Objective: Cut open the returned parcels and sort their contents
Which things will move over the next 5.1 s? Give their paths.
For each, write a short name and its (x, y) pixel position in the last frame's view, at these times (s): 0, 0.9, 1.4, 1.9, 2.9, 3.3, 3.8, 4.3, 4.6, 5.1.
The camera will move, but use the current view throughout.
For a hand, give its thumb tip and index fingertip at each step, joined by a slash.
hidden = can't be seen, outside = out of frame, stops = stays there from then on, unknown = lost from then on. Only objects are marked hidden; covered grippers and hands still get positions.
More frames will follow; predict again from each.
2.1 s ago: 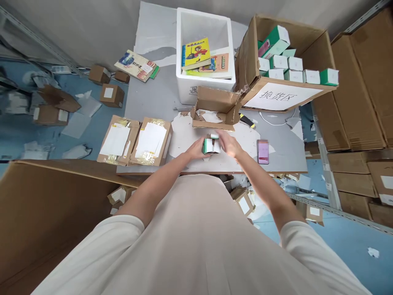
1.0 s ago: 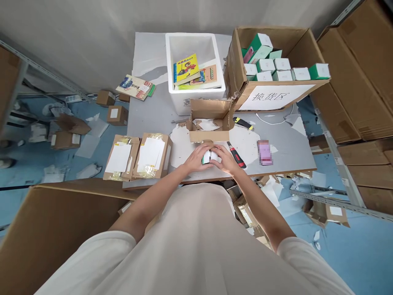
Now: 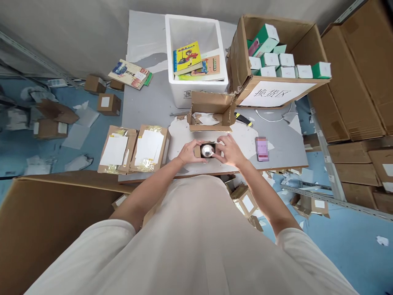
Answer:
cream thermos bottle: (208, 151) (217, 140) (220, 115) (220, 122) (220, 127) (220, 126) (224, 129) (222, 139) (212, 147) (212, 147)
left hand: (207, 164)/(202, 147) (211, 162)/(205, 143) (218, 151)/(201, 124) (214, 155)/(212, 137) (193, 148)/(202, 142) (198, 154)/(201, 144) (216, 157)/(205, 136) (210, 158)/(205, 148) (210, 159)/(205, 149) (214, 159)/(205, 147)
right hand: (215, 155)/(214, 152) (229, 142)/(224, 134) (234, 96)/(234, 86) (239, 88)/(233, 85) (253, 107)/(247, 94) (263, 105)/(246, 95) (248, 124)/(247, 112) (234, 144)/(236, 132) (213, 155)/(212, 148) (215, 151)/(216, 144)

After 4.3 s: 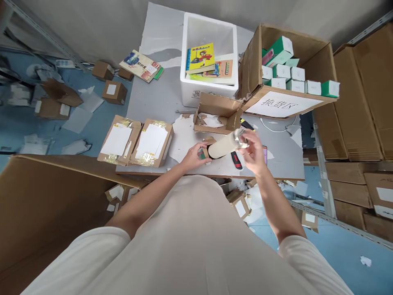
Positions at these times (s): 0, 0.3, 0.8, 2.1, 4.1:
small green and white product box: (205, 152) (208, 152) (212, 151) (213, 154) hidden
cream thermos bottle: (227, 144) (214, 149) (215, 150) hidden hidden
left hand: (212, 161)/(207, 150) (211, 161)/(207, 151) (215, 162)/(208, 149) (217, 163)/(213, 151) (212, 133)/(218, 122)
right hand: (238, 151)/(241, 139) (214, 157)/(214, 151) (217, 154)/(219, 147) (216, 164)/(216, 155) unknown

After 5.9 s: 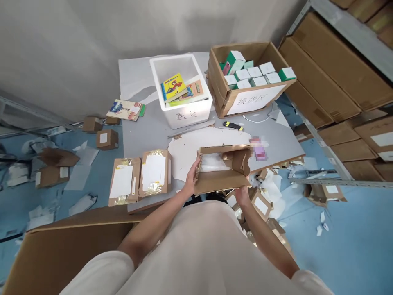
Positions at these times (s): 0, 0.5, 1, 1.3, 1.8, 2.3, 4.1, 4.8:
open brown shipping carton: (223, 168) (303, 191) (298, 221) (267, 206) hidden hidden hidden hidden
taped brown parcel with white labels: (155, 172) (155, 172) (155, 172) (155, 172) (155, 172) (171, 171) (205, 161) (208, 163)
left hand: (206, 178)/(201, 160) (283, 181)/(273, 169) (276, 203)/(290, 197) (260, 187)/(263, 179) (169, 195)/(158, 196) (172, 191)/(163, 185) (191, 181)/(189, 170) (187, 168)/(189, 168)
right hand: (244, 186)/(241, 166) (306, 227)/(326, 220) (307, 250)/(313, 248) (282, 221)/(281, 215) (201, 162)/(197, 156) (185, 162)/(189, 157) (223, 169)/(221, 162) (226, 156)/(223, 159)

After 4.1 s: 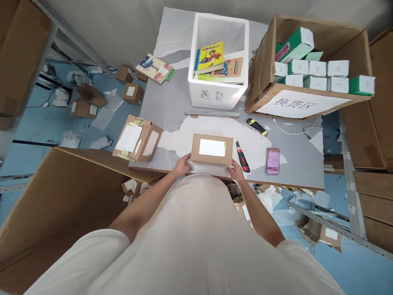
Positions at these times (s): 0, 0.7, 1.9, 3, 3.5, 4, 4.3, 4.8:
red and black utility knife: (243, 157) (243, 157) (243, 157) (240, 153) (211, 147) (211, 147) (211, 147) (209, 145)
left hand: (191, 164)/(193, 153) (190, 151)/(193, 151) (189, 156)/(193, 150) (203, 157)/(198, 148) (205, 160)/(207, 154) stops
right hand: (226, 166)/(227, 158) (234, 155)/(230, 156) unknown

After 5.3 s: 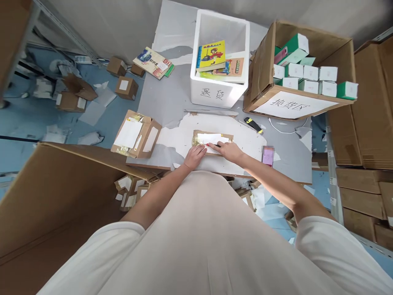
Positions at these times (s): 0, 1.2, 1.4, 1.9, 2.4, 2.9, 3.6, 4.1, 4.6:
red and black utility knife: (214, 146) (251, 155) (246, 153) (241, 154) (239, 151) (237, 155) (235, 165) (231, 153) (231, 165)
left hand: (204, 154)/(207, 151) (207, 157)/(208, 150) (213, 158)/(210, 136) (214, 156)/(210, 132) (213, 155)/(209, 131) (213, 155)/(210, 132) (212, 156)/(211, 133) (208, 148)/(200, 136) (206, 135)/(204, 122)
right hand: (219, 148)/(207, 143) (256, 163)/(251, 151) (246, 161)/(247, 150) (243, 160)/(242, 148) (244, 160)/(240, 149) (242, 166)/(240, 155) (237, 175)/(238, 163) (231, 153)/(230, 151) (229, 164)/(226, 165)

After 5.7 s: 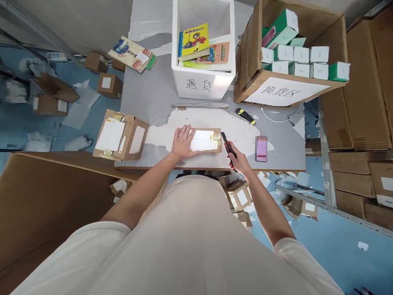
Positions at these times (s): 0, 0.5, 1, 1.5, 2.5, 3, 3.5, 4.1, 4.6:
red and black utility knife: (228, 147) (228, 146) (230, 152) (228, 159) (229, 140) (227, 153) (230, 139) (204, 143) (205, 140)
left hand: (200, 152)/(195, 130) (202, 151)/(194, 129) (202, 152)/(196, 130) (202, 152)/(196, 130) (184, 148)/(183, 140) (184, 159)/(184, 151) (187, 149)/(182, 141) (198, 155)/(203, 154) (197, 152)/(201, 150)
right hand: (230, 155)/(231, 142) (232, 155)/(229, 142) (232, 158)/(229, 146) (229, 165)/(228, 151) (228, 145)/(225, 141) (226, 156)/(223, 152) (229, 146)/(226, 141) (211, 146)/(197, 141) (211, 142)/(200, 138)

